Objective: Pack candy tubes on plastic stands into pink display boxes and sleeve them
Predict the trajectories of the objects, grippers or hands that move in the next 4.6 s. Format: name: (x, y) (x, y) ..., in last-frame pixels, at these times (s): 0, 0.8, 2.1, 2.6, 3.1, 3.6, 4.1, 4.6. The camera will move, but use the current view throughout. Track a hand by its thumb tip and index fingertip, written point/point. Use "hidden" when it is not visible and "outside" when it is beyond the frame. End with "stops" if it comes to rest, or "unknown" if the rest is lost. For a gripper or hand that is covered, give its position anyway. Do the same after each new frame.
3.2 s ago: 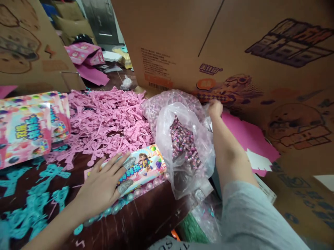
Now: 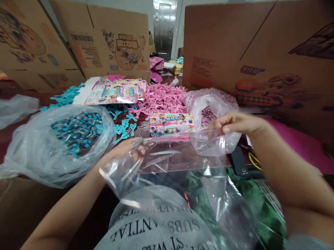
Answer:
clear plastic sleeve: (167, 160) (165, 164) (165, 192) (164, 188) (167, 183) (158, 188) stops
left hand: (147, 142)/(145, 148) (155, 148)/(151, 141) (130, 193)/(135, 191) (126, 186)/(128, 180) (132, 171)/(127, 166) (127, 179)/(125, 176) (125, 190)/(128, 191) (125, 183)/(124, 179)
right hand: (213, 127)/(208, 133) (188, 154)/(189, 148) (200, 195)/(199, 194) (202, 169)/(200, 167) (198, 158)/(199, 155) (196, 184)/(198, 179) (192, 190)/(196, 190) (200, 175)/(199, 171)

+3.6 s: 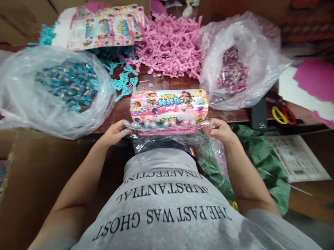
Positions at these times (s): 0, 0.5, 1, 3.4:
filled pink candy display box: (169, 111) (169, 111) (169, 111) (161, 122)
clear plastic sleeve: (167, 138) (167, 140) (169, 135) (156, 134)
left hand: (133, 130)/(131, 129) (134, 141)/(138, 142) (131, 131)/(131, 129) (112, 104)/(120, 112)
right hand: (208, 132)/(210, 129) (201, 140)/(205, 141) (217, 121)/(214, 119) (139, 104)/(144, 98)

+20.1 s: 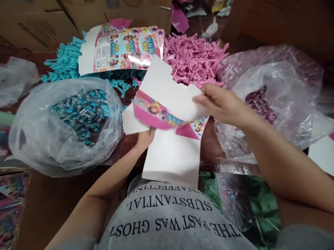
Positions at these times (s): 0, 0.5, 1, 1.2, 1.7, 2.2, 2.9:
foldable printed display box blank: (167, 118) (174, 141) (176, 144) (171, 151) (160, 154) (171, 108) (173, 117)
left hand: (163, 122)/(161, 119) (155, 144)/(152, 118) (155, 138)/(155, 118) (153, 133)/(151, 118) (151, 164)/(154, 164) (185, 142)/(186, 142) (166, 135)/(165, 130)
right hand: (194, 98)/(199, 103) (184, 156)/(181, 152) (199, 146)/(206, 122) (192, 158)/(187, 147) (184, 152)/(184, 148) (190, 156)/(179, 145) (179, 134)/(185, 128)

